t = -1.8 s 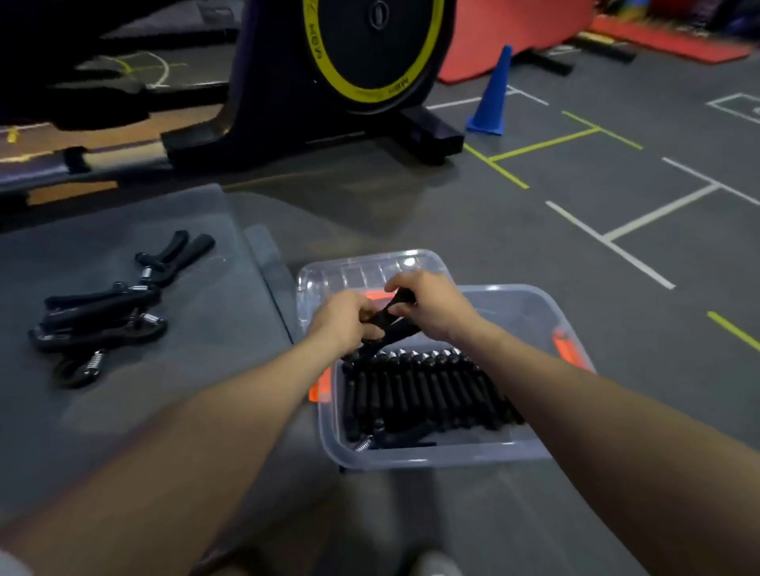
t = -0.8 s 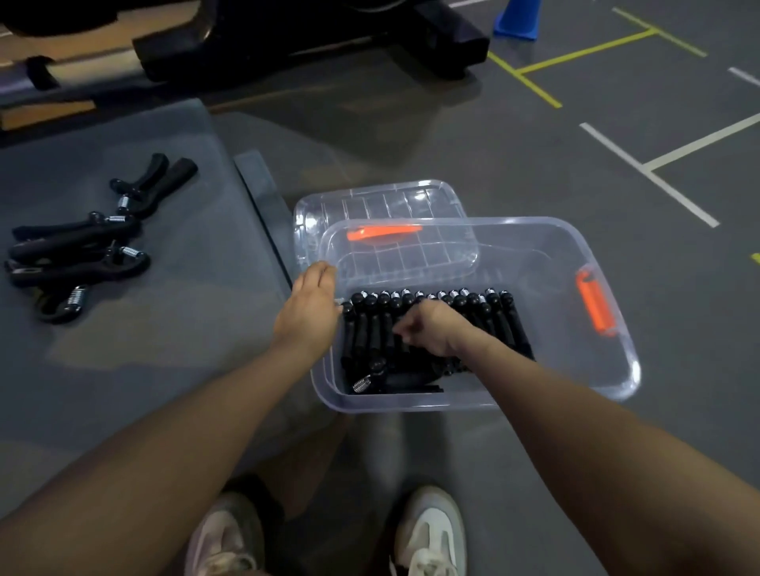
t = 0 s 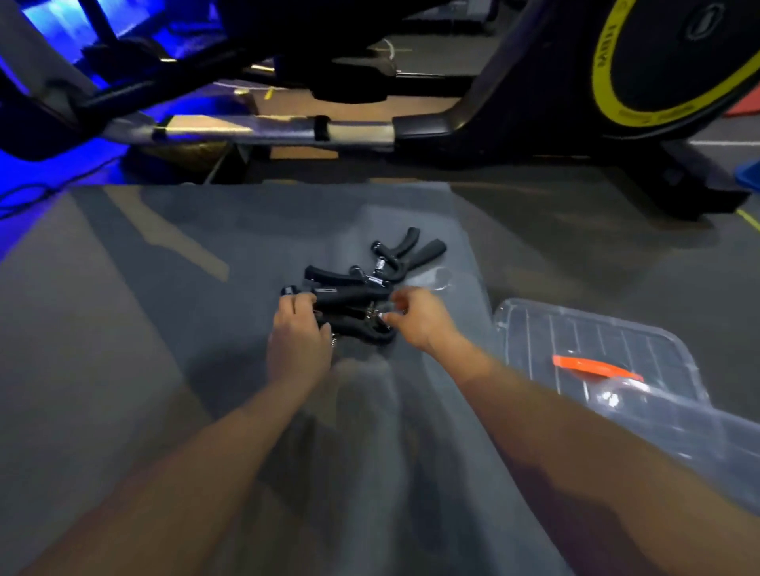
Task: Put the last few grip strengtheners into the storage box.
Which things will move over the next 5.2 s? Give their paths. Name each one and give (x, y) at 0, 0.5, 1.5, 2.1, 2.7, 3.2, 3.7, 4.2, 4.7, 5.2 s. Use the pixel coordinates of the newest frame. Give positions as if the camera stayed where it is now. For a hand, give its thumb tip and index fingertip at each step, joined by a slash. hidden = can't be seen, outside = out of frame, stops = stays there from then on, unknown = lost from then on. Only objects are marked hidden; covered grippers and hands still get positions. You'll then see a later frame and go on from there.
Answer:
bunch of black grip strengtheners: (350, 303) (333, 302) (378, 370) (397, 385) (442, 429) (468, 434) (460, 435) (561, 434) outside outside
left hand: (323, 327)/(313, 302) (316, 315)/(310, 310) (371, 409)/(362, 394) (382, 403)/(367, 369) (410, 452)/(421, 418) (463, 433)/(437, 402) (449, 443)/(442, 409) (533, 431)/(530, 407) outside outside
right hand: (385, 318)/(391, 301) (342, 302)/(325, 283) (421, 398)/(407, 374) (426, 407)/(403, 390) (421, 376)/(425, 405) (485, 434)/(486, 431) (448, 424)/(463, 434) (556, 438)/(552, 424) outside outside

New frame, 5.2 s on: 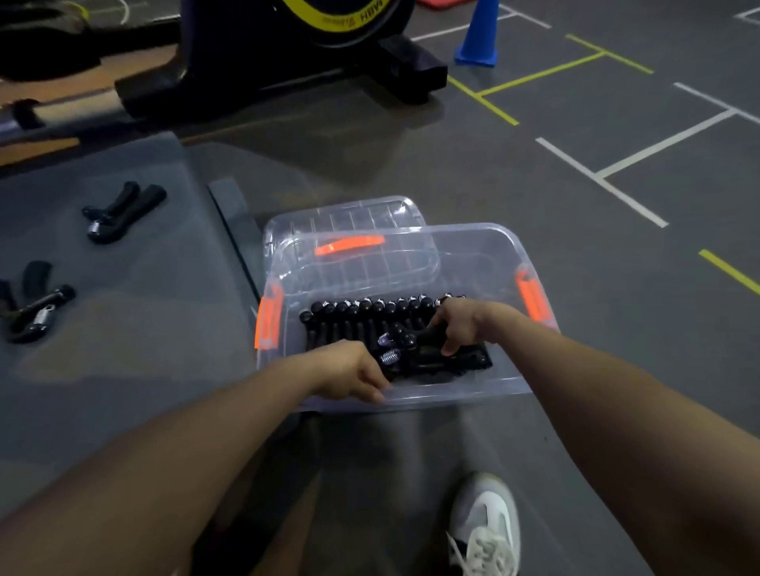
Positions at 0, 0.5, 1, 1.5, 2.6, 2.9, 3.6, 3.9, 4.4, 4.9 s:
bunch of black grip strengtheners: (430, 354) (437, 373) (440, 381) (435, 378) stops
black grip strengthener: (32, 306) (32, 306) (32, 306) (32, 306) (51, 308) (58, 310) (75, 322) (47, 316) (64, 262) (88, 248)
black grip strengthener: (120, 213) (120, 213) (120, 213) (120, 213) (117, 210) (138, 215) (175, 285) (149, 292) (125, 238) (175, 232)
left hand: (380, 399)/(389, 387) (381, 406)/(388, 393) (380, 410)/(387, 397) (359, 352)/(365, 349) outside outside/(20, 290) (61, 330)/(54, 330) (17, 310)/(22, 326) (14, 251)/(44, 264) (60, 240)/(79, 241)
right hand: (443, 352)/(428, 330) (456, 369)/(444, 358) (449, 365)/(440, 359) (370, 309)/(364, 291) (86, 241)/(86, 231) (122, 225)/(120, 213) (133, 283)/(154, 283) (115, 290)/(105, 304) (91, 225)/(93, 234) (145, 224)/(138, 235)

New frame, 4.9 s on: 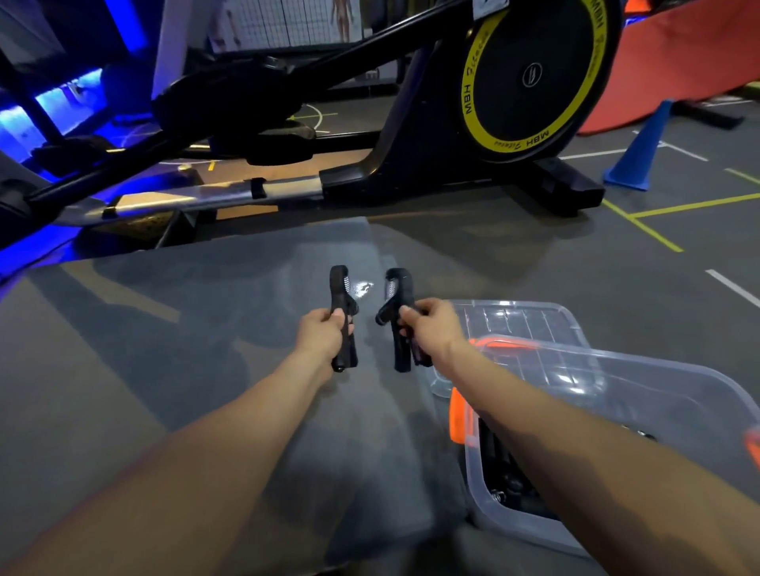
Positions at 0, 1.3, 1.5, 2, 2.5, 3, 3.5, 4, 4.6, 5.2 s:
black grip strengthener: (342, 316) (393, 325) (420, 322) (551, 367) (657, 417) (654, 444) (622, 445) (623, 442) (613, 471) (591, 480)
black grip strengthener: (401, 315) (416, 315) (432, 313) (576, 359) (708, 416) (690, 437) (657, 440) (667, 448) (686, 472) (669, 521)
left hand: (340, 310)/(353, 314) (399, 308)/(408, 317) (428, 321)/(429, 325) (553, 380)/(557, 370) (668, 431)/(623, 382) (641, 457)/(623, 420) (612, 453)/(599, 410) (637, 455)/(625, 420) (608, 475)/(603, 441) (579, 480)/(576, 444)
right hand: (402, 310)/(399, 319) (415, 319)/(414, 336) (438, 323)/(435, 334) (568, 390)/(572, 375) (686, 446)/(673, 416) (692, 472)/(663, 428) (645, 464)/(630, 440) (640, 466)/(629, 443) (673, 471)/(686, 473) (666, 518)/(651, 505)

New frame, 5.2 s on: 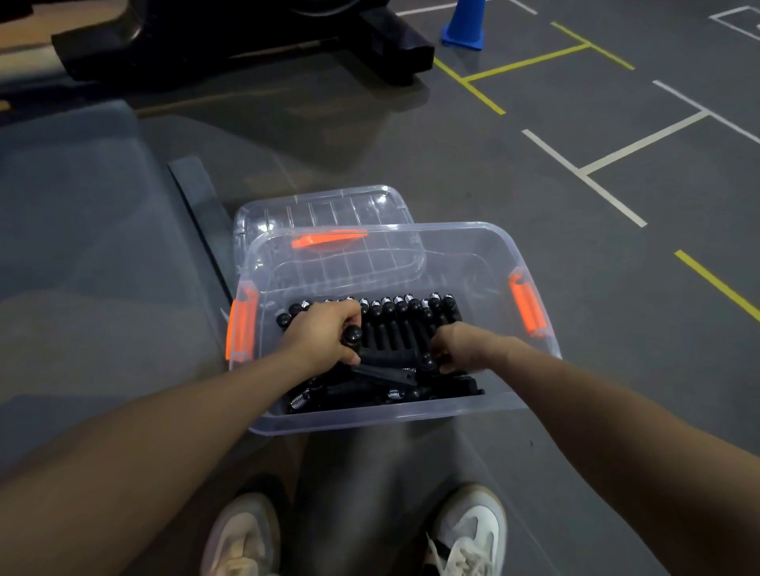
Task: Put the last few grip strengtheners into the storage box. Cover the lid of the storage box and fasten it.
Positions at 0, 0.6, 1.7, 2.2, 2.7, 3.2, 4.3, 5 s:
black grip strengthener: (362, 360) (345, 344) (328, 393) (332, 393) (338, 391) stops
clear lid with orange handle: (329, 239) (329, 239) (329, 239) (329, 239) (329, 239) (329, 239) (329, 239) (349, 122)
left hand: (359, 361)/(352, 328) (342, 352)/(329, 323) (263, 356)/(274, 315) (270, 353)/(275, 316) (307, 227)/(310, 212) (382, 207)/(377, 193) (376, 253)/(354, 221) (357, 156)/(343, 142)
right hand: (446, 367)/(439, 359) (368, 344)/(353, 333) (320, 402)/(314, 383) (313, 394)/(312, 375) (358, 212)/(360, 208) (411, 200)/(420, 201) (398, 222)/(397, 228) (451, 143)/(457, 134)

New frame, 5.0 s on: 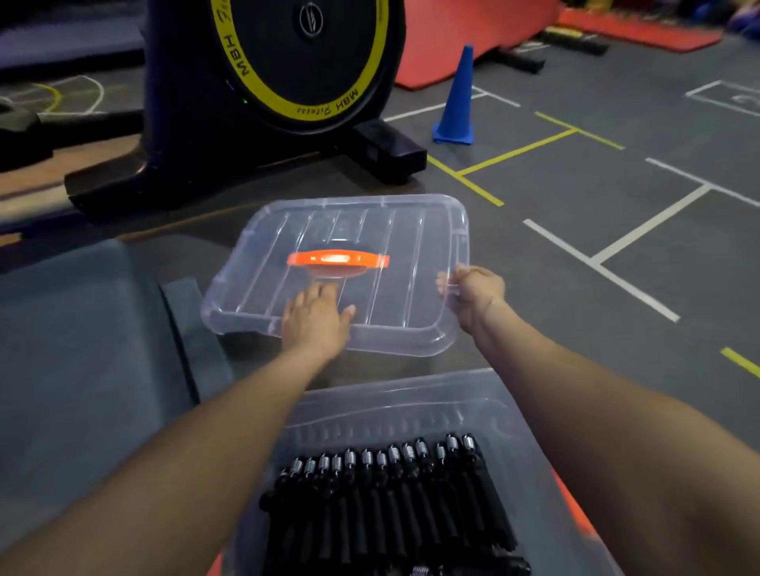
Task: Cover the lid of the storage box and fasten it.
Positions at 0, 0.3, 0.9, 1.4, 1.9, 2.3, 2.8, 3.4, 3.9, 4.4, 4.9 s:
clear lid with orange handle: (338, 267) (350, 301) (415, 557) (407, 529) (404, 516) (410, 528) (403, 489) (420, 548) (410, 537) (409, 547) (401, 526)
left hand: (349, 302)/(333, 284) (411, 388)/(397, 326) outside outside outside/(472, 522) outside/(517, 536) outside/(487, 521) outside outside outside/(521, 562) outside/(531, 472)
right hand: (453, 276)/(459, 267) (511, 318)/(514, 313) (579, 478)/(609, 501) (571, 478)/(576, 481) (556, 485)/(573, 486) (573, 480)/(581, 489) (601, 429)/(612, 477) (594, 517)/(607, 534) (579, 519)/(595, 505) (588, 498)/(600, 498) (556, 493)/(575, 493)

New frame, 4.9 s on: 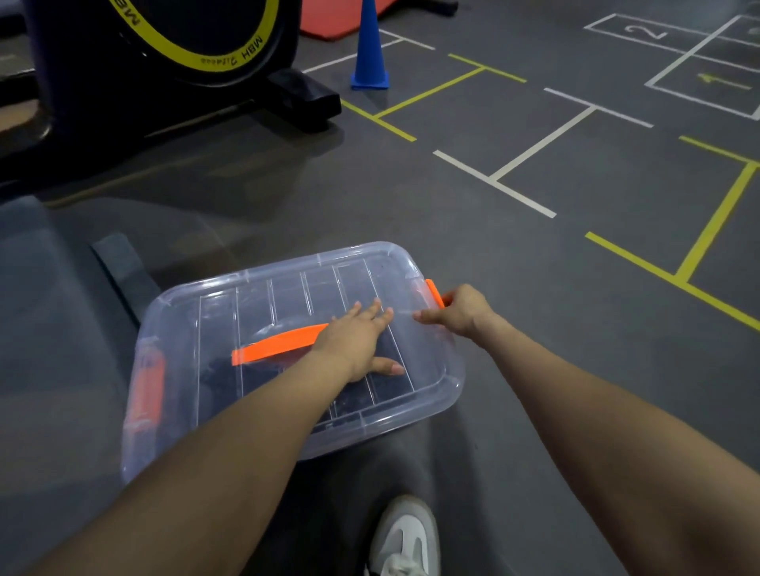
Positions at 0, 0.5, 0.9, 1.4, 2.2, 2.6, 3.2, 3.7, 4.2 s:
clear lid with orange handle: (294, 347) (295, 345) (302, 343) (298, 342) (303, 340) (277, 350) (286, 331) (237, 265) (229, 255)
clear storage box with orange latches: (297, 374) (297, 374) (297, 374) (297, 374) (297, 374) (288, 388) (298, 369) (250, 301) (244, 289)
left hand: (402, 370)/(393, 303) (363, 338)/(364, 309) (132, 377)/(109, 382) (160, 379)/(152, 389) (159, 378)/(137, 382) (220, 400)/(211, 367) (253, 439)/(259, 371) (218, 368)/(217, 319) (222, 351)/(215, 314)
right hand: (412, 315)/(431, 318) (395, 301)/(397, 282) (183, 390)/(190, 339) (185, 398)/(178, 330) (183, 396)/(179, 331) (274, 411)/(260, 346) (357, 392)/(304, 347) (292, 297)/(254, 280) (281, 296)/(251, 274)

